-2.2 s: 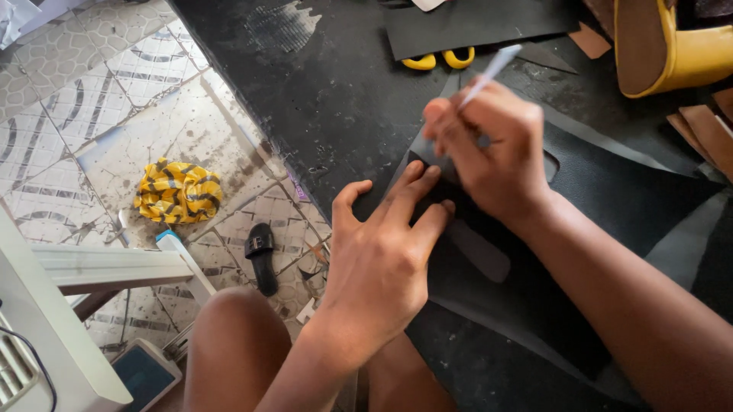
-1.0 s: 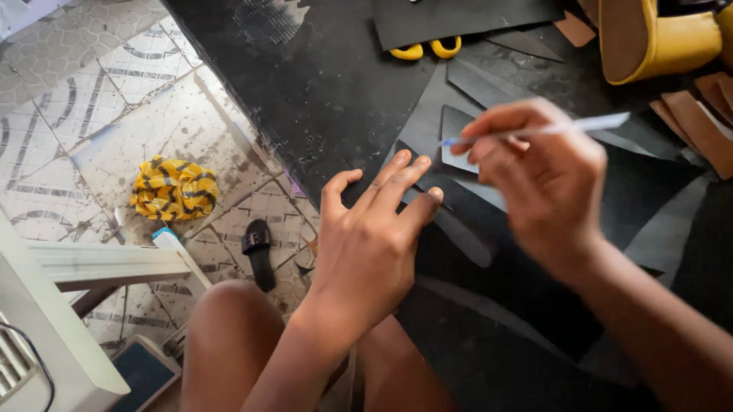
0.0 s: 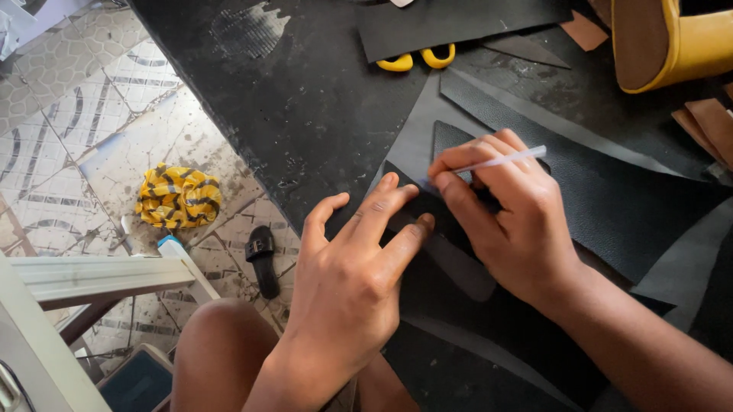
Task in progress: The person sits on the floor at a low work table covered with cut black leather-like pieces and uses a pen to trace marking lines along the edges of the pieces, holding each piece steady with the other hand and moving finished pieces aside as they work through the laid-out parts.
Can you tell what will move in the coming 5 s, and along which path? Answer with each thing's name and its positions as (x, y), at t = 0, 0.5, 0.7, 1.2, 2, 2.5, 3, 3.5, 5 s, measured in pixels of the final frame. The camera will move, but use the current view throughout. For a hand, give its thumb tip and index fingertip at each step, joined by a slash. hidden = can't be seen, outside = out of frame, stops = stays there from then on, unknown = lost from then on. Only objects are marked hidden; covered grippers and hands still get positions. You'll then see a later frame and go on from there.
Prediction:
thin white pen with blue tip: (483, 165) (489, 158) (485, 163) (486, 161) (487, 172) (499, 167) (520, 167) (496, 180) (502, 174)
left hand: (390, 249)/(423, 220) (387, 251)/(421, 217) (415, 251)/(429, 214) (438, 259)/(433, 214) (435, 256)/(431, 212) (426, 254)/(429, 217) (453, 276)/(456, 242) (438, 284)/(456, 241) (445, 284)/(455, 236)
right hand: (445, 179)/(449, 183) (449, 177)/(452, 182) (452, 179)/(453, 187) (451, 182)/(451, 188) (454, 188)/(458, 196) (472, 191)/(472, 203) (485, 183)/(478, 196) (459, 191)/(458, 198) (473, 192)/(469, 202)

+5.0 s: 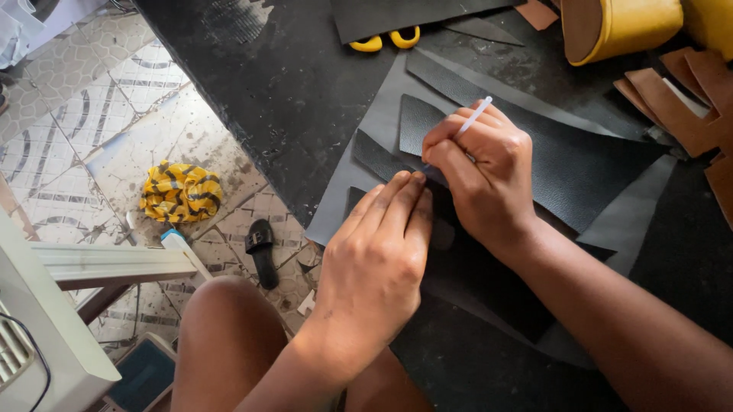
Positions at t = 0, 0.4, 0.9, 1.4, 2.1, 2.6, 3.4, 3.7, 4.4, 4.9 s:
thin white pen with blue tip: (463, 129) (461, 129) (492, 114) (465, 132) (458, 137) (483, 116) (461, 123) (539, 74) (703, 87) (479, 203)
left hand: (413, 229)/(422, 186) (413, 226)/(420, 188) (426, 230)/(425, 186) (459, 243)/(429, 187) (458, 247)/(428, 191) (454, 246)/(425, 187) (456, 244)/(424, 189) (454, 245)/(422, 190) (448, 244)/(424, 190) (446, 242)/(416, 186)
right hand: (438, 147)/(436, 158) (436, 146)/(437, 158) (454, 140)/(447, 155) (441, 148)/(436, 159) (440, 151)/(440, 166) (455, 136)/(442, 150) (447, 143)/(443, 158) (499, 67)/(486, 66) (597, 135)/(559, 124) (457, 188)/(441, 180)

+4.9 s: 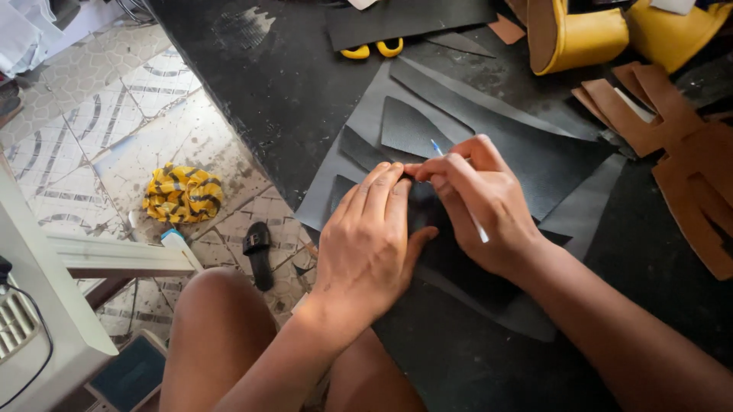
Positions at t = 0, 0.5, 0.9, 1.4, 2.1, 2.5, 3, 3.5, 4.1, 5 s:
thin white pen with blue tip: (459, 191) (460, 202) (476, 199) (518, 183) (500, 145) (473, 152) (468, 154) (466, 162) (524, 141) (480, 164)
left hand: (430, 227)/(404, 176) (428, 229)/(401, 178) (433, 229)/(401, 178) (430, 230)/(404, 177) (426, 226)/(418, 170) (429, 225)/(419, 173) (429, 223)/(422, 178) (426, 219)/(424, 175) (427, 230)/(425, 180) (413, 221)/(440, 185)
right hand: (440, 178)/(425, 170) (436, 198)/(419, 185) (452, 189)/(438, 184) (496, 149)/(457, 121) (464, 151)/(455, 156) (440, 160)/(438, 158) (436, 165)/(442, 164) (435, 169)/(443, 167) (478, 144)/(474, 161) (443, 169)/(451, 168)

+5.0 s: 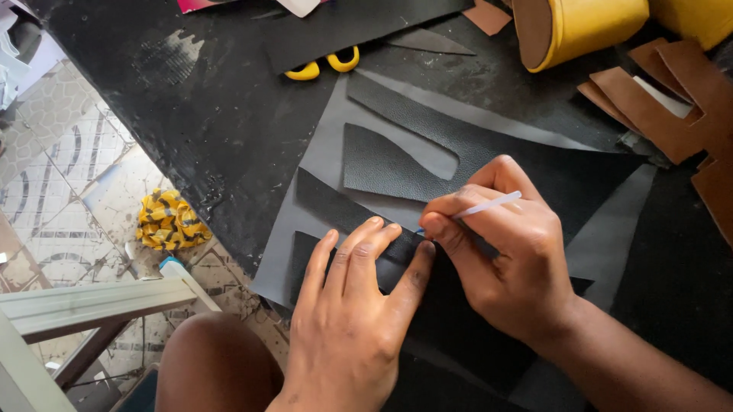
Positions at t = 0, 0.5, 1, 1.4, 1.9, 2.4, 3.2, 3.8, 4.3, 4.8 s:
thin white pen with blue tip: (470, 212) (469, 200) (539, 175) (535, 167) (472, 200) (470, 194) (549, 171) (494, 186) (474, 191) (478, 176)
left hand: (394, 290)/(422, 239) (397, 286)/(420, 241) (404, 287)/(422, 241) (409, 290)/(436, 240) (408, 291)/(432, 241) (411, 290)/(432, 244) (406, 301)/(441, 247) (427, 288)/(462, 245) stops
right hand: (422, 223)/(433, 221) (429, 217)/(448, 223) (477, 184)/(473, 204) (482, 176)/(472, 194) (429, 210)/(444, 215) (431, 210)/(445, 216) (493, 173)/(486, 191) (450, 196)/(456, 205) (438, 201)/(447, 210) (445, 199)/(459, 211)

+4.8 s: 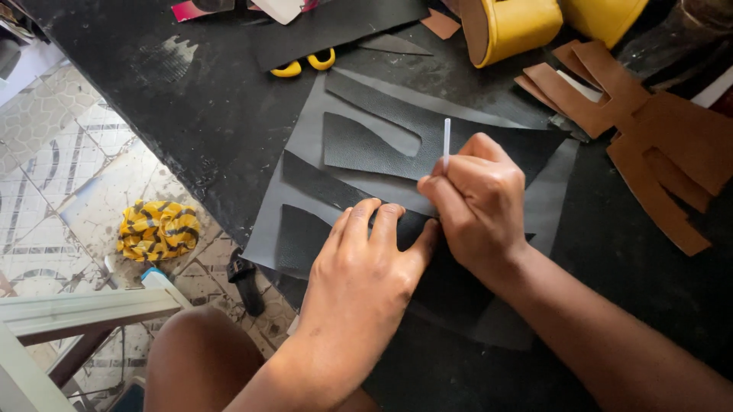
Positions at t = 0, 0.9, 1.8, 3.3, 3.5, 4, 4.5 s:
thin white pen with blue tip: (446, 160) (590, 90) (498, 181) (509, 180) (552, 174) (570, 173) (503, 194)
left hand: (403, 256)/(430, 218) (406, 260)/(447, 222) (413, 258)/(447, 219) (412, 253)/(449, 218) (415, 255)/(450, 219) (415, 267)/(461, 224) (428, 261)/(472, 224)
right hand: (419, 181)/(431, 191) (551, 83)/(521, 94) (463, 187)/(470, 190) (475, 190)/(483, 196) (507, 178)/(509, 186) (526, 173)/(520, 183) (470, 198)/(477, 200)

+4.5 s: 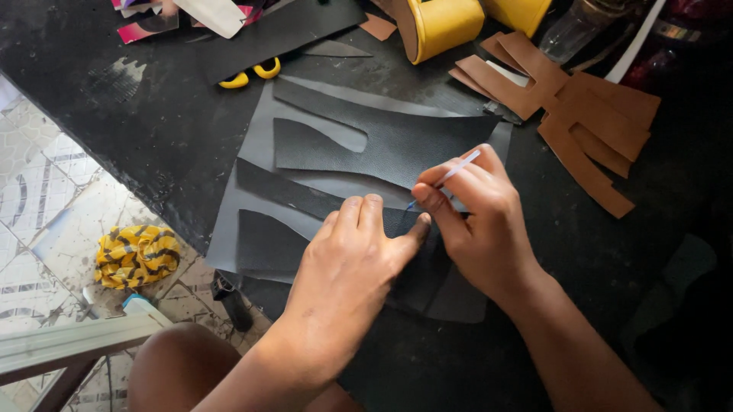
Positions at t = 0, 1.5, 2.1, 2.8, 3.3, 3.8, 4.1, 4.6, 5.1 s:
thin white pen with blue tip: (443, 179) (456, 174) (517, 148) (468, 173) (473, 169) (474, 169) (493, 157) (476, 167) (474, 171)
left hand: (385, 252)/(422, 211) (386, 247)/(421, 209) (390, 250)/(440, 208) (395, 249)/(448, 207) (395, 244)/(444, 210) (393, 246)/(444, 209) (393, 246)/(448, 204) (398, 237)/(464, 197) (398, 238)/(458, 206)
right hand: (414, 186)/(422, 188) (432, 182)/(439, 184) (479, 153)/(480, 164) (439, 187)/(445, 187) (448, 182)/(452, 186) (449, 182)/(456, 184) (465, 166)/(468, 176) (450, 177)/(455, 180) (449, 182)/(455, 187)

